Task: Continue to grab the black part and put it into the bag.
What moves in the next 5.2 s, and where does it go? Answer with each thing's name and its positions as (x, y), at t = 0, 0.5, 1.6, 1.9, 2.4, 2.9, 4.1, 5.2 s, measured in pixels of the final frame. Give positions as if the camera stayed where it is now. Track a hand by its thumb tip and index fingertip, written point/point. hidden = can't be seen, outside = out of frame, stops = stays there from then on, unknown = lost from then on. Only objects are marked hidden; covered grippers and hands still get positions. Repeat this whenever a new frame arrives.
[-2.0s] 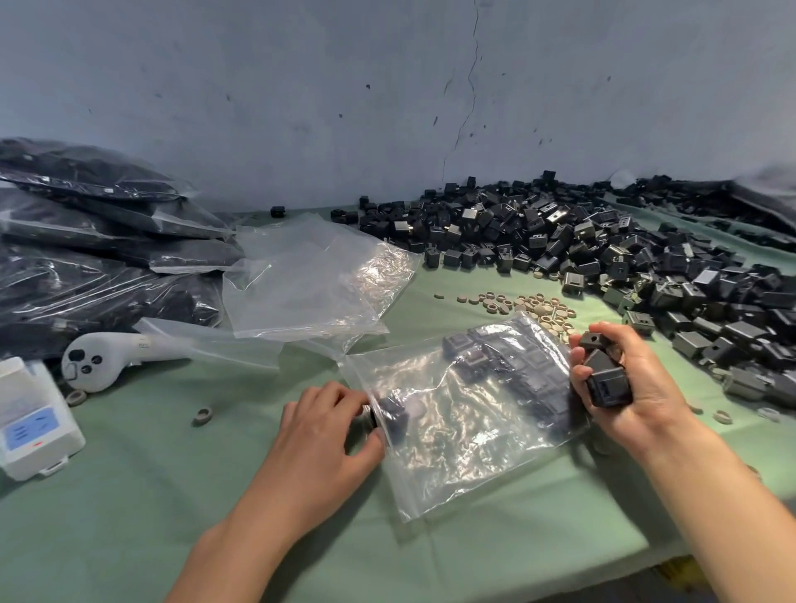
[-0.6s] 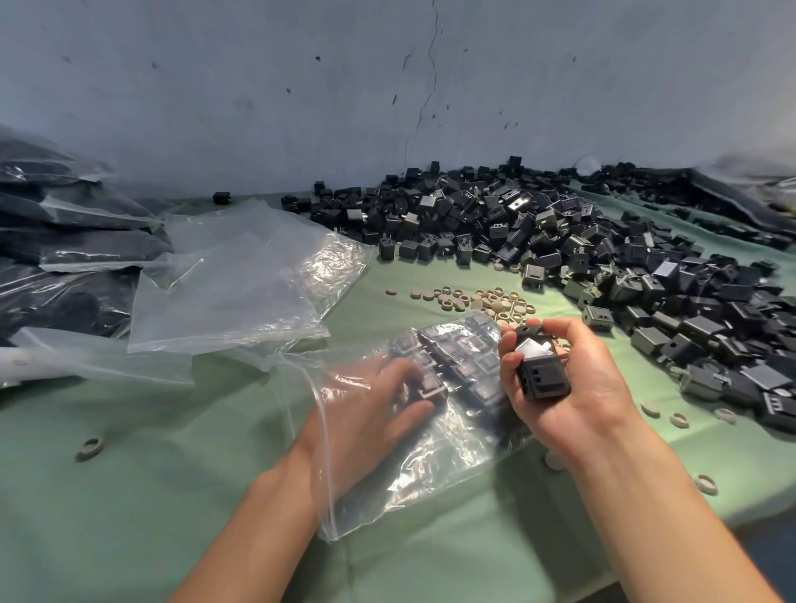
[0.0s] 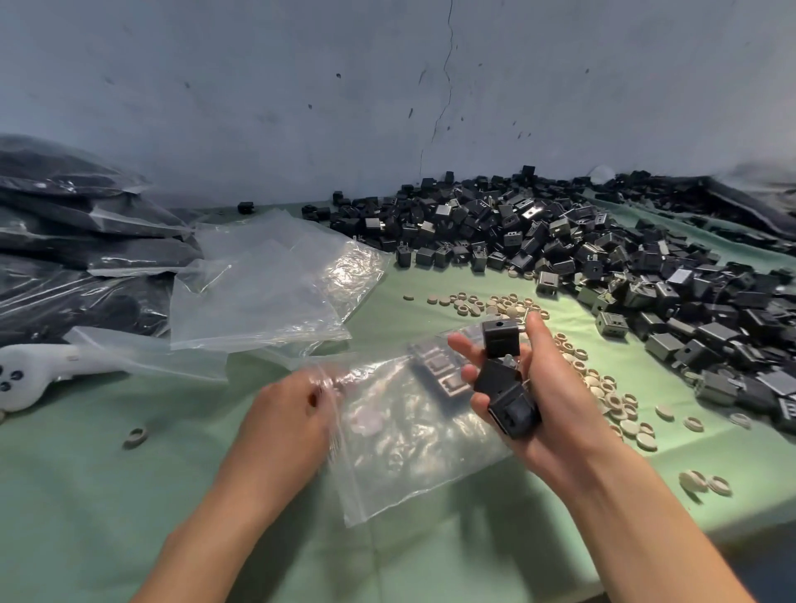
clear zip bag of black parts: (429, 416) (466, 391) (452, 404) (454, 400) (443, 405) (433, 413) (432, 419) (495, 408)
black plastic part: (500, 338) (392, 371) (327, 463) (331, 463) (393, 410) (445, 427) (462, 422) hidden
black plastic part: (495, 379) (416, 435) (410, 491) (394, 496) (457, 410) (541, 369) (534, 364) (407, 396)
black plastic part: (515, 412) (441, 479) (448, 533) (437, 533) (497, 444) (560, 393) (561, 371) (417, 371)
left hand: (332, 386)/(355, 389) (389, 408)/(386, 371) (377, 463)/(361, 453) (367, 460)/(364, 443) (399, 432)/(398, 406) (453, 449)/(446, 415) (451, 440)/(446, 436) (433, 407)/(424, 390)
right hand: (526, 307)/(474, 329) (412, 342)/(360, 378) (355, 417)/(340, 445) (339, 410)/(322, 450) (425, 340)/(390, 359) (531, 326)/(507, 319) (549, 332)/(538, 324) (408, 347)/(405, 325)

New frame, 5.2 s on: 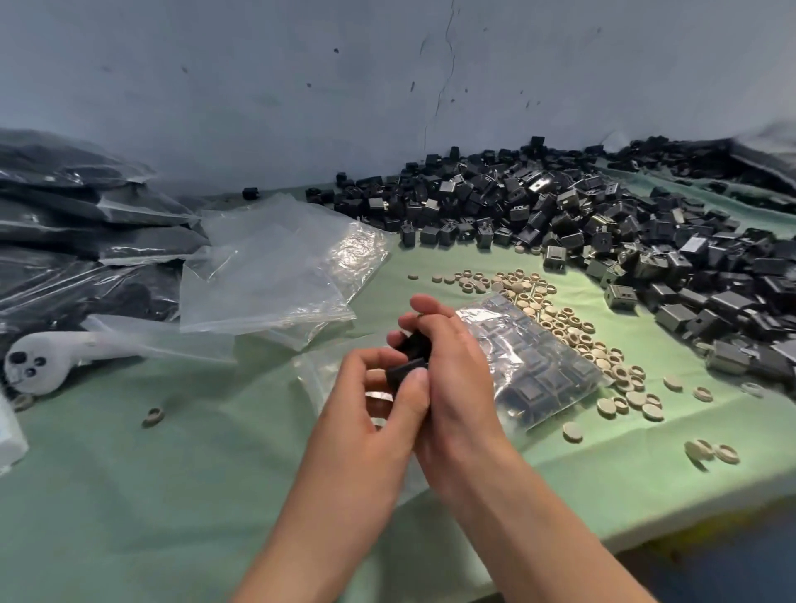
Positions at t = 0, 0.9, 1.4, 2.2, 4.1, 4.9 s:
clear zip bag of black parts: (491, 379) (443, 387) (458, 384) (434, 402) (464, 372) (438, 396)
black plastic part: (405, 370) (296, 418) (347, 417) (427, 414) hidden hidden
black plastic part: (417, 347) hidden hidden hidden hidden (465, 330)
left hand: (429, 380)/(421, 364) (316, 435)/(316, 396) (337, 441)/(366, 431) (433, 435)/(427, 397) unknown
right hand: (407, 324)/(403, 302) (333, 410)/(354, 418) (333, 391)/(351, 401) (455, 297)/(443, 321) (353, 393)/(321, 390) (427, 314)/(413, 301)

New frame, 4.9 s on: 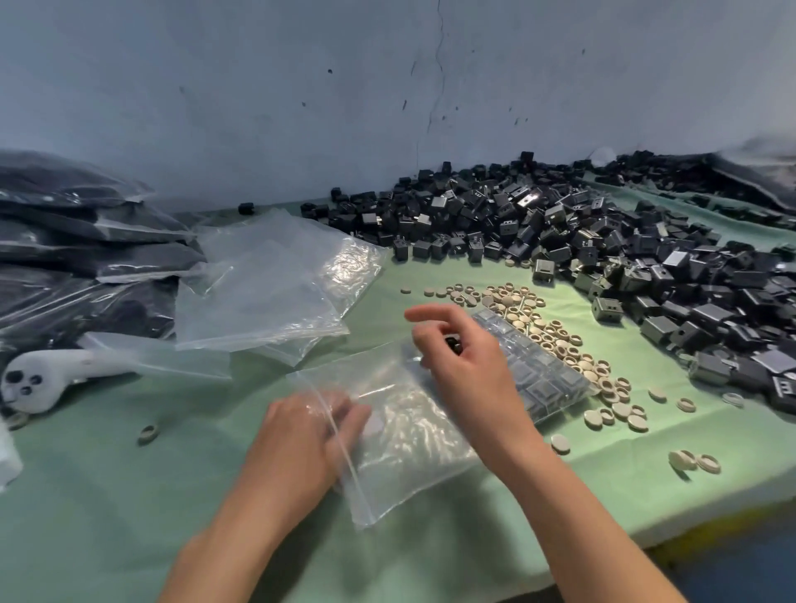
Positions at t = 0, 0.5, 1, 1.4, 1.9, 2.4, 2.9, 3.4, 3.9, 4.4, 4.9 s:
clear zip bag of black parts: (429, 410) (429, 408) (429, 408) (419, 403) (423, 413) (434, 411) (434, 411) (432, 417) (424, 403) (442, 383) (438, 389)
black plastic part: (453, 346) (365, 407) (273, 461) (307, 429) (357, 402) (346, 425) (369, 402) (371, 385) (393, 346) stops
black plastic part: hidden hidden hidden hidden hidden hidden hidden hidden hidden (659, 328) (612, 331)
left hand: (368, 405)/(348, 442) (333, 422)/(342, 396) (279, 455)/(263, 454) (292, 424)/(291, 424) (343, 398)/(335, 395) (338, 441)/(327, 445) (390, 401)/(368, 405) (379, 406)/(382, 397) (392, 379)/(397, 356) (394, 356)/(400, 372) (342, 380)/(371, 375)
right hand: (416, 331)/(402, 318) (348, 390)/(333, 365) (308, 439)/(305, 391) (332, 439)/(352, 445) (386, 369)/(370, 377) (447, 336)/(431, 333) (449, 331)/(433, 331) (447, 335)/(429, 337) (480, 318)/(463, 309) (648, 344)/(701, 311) (597, 334)/(626, 314)

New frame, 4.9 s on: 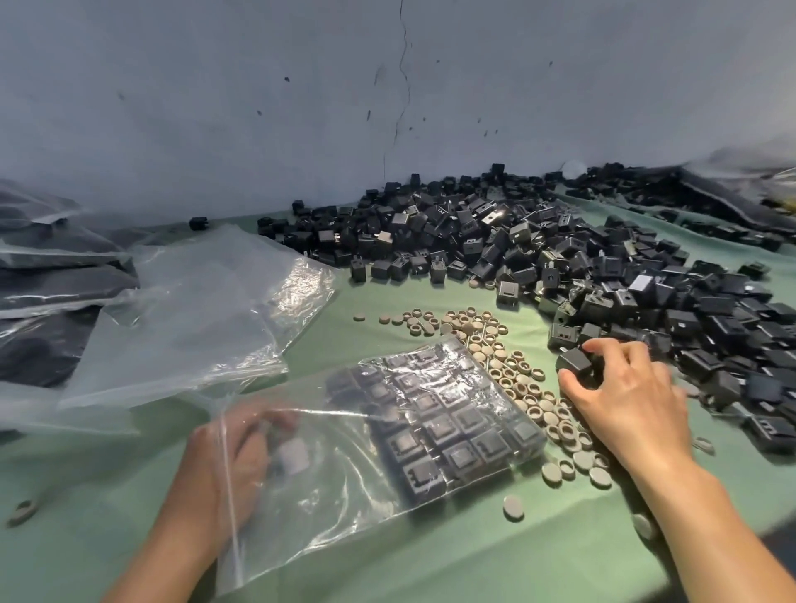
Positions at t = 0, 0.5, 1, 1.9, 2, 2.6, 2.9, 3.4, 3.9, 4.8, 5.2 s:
clear zip bag of black parts: (373, 448) (367, 456) (367, 456) (367, 456) (367, 456) (372, 447) (370, 450) (364, 453) (363, 454) (338, 481) (344, 479)
black plastic part: (576, 364) (601, 333) (456, 296) (198, 429) (177, 444) (265, 457) (280, 456) (337, 406) hidden hidden hidden
black plastic part: hidden hidden hidden hidden hidden (555, 361) (475, 326) (444, 339) (421, 348) (128, 513) (253, 495)
black plastic part: hidden hidden (443, 362) hidden hidden hidden (491, 377) (464, 385) (443, 399) (357, 478) (416, 413)
black plastic part: hidden hidden (480, 372) hidden hidden hidden (511, 393) (485, 398) (465, 412) (394, 489) (459, 420)
left hand: (266, 436)/(299, 430) (118, 468)/(164, 432) (197, 441)/(238, 414) (199, 409)/(190, 405) (169, 435)/(167, 424) (268, 459)/(271, 440) (275, 474)/(283, 439) (358, 407)/(352, 432) (265, 427)/(270, 438) (155, 512)/(138, 494) (269, 498)/(262, 485)
right hand: (560, 369)/(591, 344) (575, 334)/(607, 323) (469, 287)/(419, 302) (521, 344)/(522, 331) (576, 371)/(587, 353) (528, 353)/(534, 352) (466, 318)/(461, 316) (437, 328)/(429, 332) (412, 338)/(409, 340) (320, 414)/(304, 397) (447, 365)/(422, 355)

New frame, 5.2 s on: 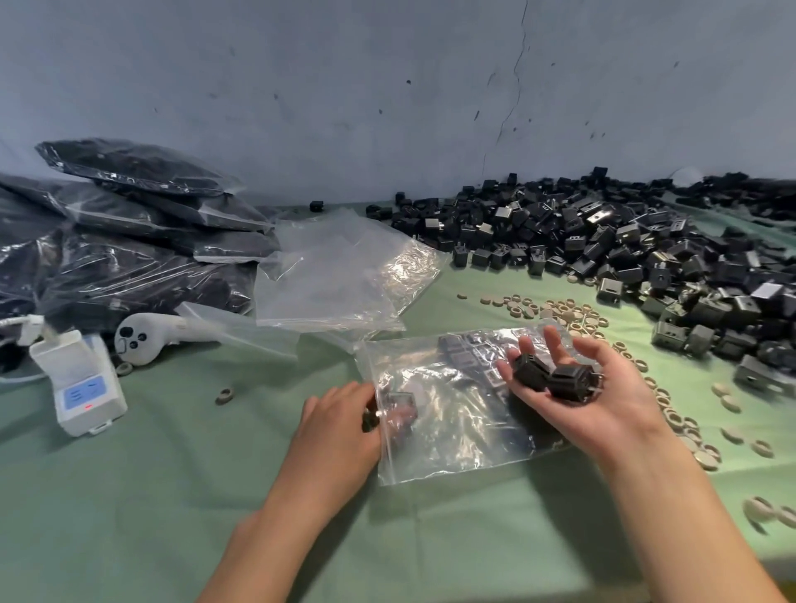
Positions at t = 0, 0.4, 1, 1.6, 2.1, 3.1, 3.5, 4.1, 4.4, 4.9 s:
clear zip bag of black parts: (479, 404) (479, 398) (472, 401) (470, 405) (470, 405) (481, 393) (488, 388) (484, 385) (475, 380) (472, 393)
black plastic part: (396, 410) (440, 401) (470, 376) hidden hidden hidden hidden hidden hidden hidden
black plastic part: (531, 372) (529, 350) (524, 338) (436, 373) (315, 386) (420, 401) (447, 402) (460, 416) (466, 402) (484, 401)
black plastic part: (572, 382) (571, 359) (556, 350) (478, 387) (480, 398) (574, 368) (568, 368) (566, 355) (558, 355) (530, 340)
left hand: (414, 411)/(396, 408) (440, 414)/(437, 382) (474, 391)/(463, 390) (425, 382)/(430, 355) (334, 379)/(314, 369) (410, 420)/(410, 406) (439, 423)/(435, 386) (446, 425)/(450, 389) (456, 412)/(455, 385) (471, 403)/(436, 404)
right hand: (566, 333)/(541, 323) (562, 323)/(545, 306) (540, 327)/(537, 295) (450, 366)/(432, 314) (454, 367)/(446, 324) (562, 327)/(551, 303) (555, 327)/(543, 308) (553, 316)/(543, 299) (545, 318)/(535, 301) (542, 324)/(537, 298)

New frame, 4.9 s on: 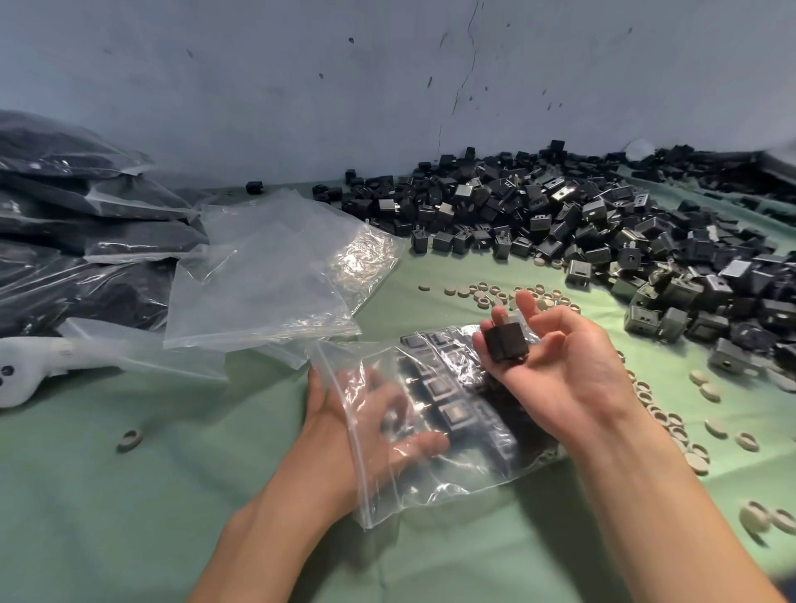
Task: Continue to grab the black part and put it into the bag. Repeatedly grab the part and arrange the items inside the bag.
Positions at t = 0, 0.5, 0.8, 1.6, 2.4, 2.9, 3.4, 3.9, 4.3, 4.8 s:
clear zip bag of black parts: (442, 416) (452, 449) (452, 449) (457, 445) (498, 415) (498, 419) (469, 423) (461, 413) (470, 414) (461, 421)
black plastic part: (505, 342) (416, 353) (355, 405) (353, 473) hidden hidden (453, 466) (472, 450) hidden hidden
left hand: (440, 422)/(400, 420) (293, 363)/(302, 361) (375, 437)/(362, 393) (348, 470)/(353, 458) (371, 470)/(405, 434) (399, 494)/(398, 407) (450, 478)/(420, 431) (469, 465)/(428, 439) (378, 400)/(388, 429) (324, 412)/(293, 487)
right hand: (518, 323)/(510, 291) (430, 365)/(409, 323) (370, 394)/(351, 377) (517, 349)/(493, 341) (377, 461)/(325, 419) (378, 455)/(351, 435) (449, 364)/(422, 330) (520, 367)/(501, 355) (461, 364)/(443, 344) (410, 383)/(408, 341)

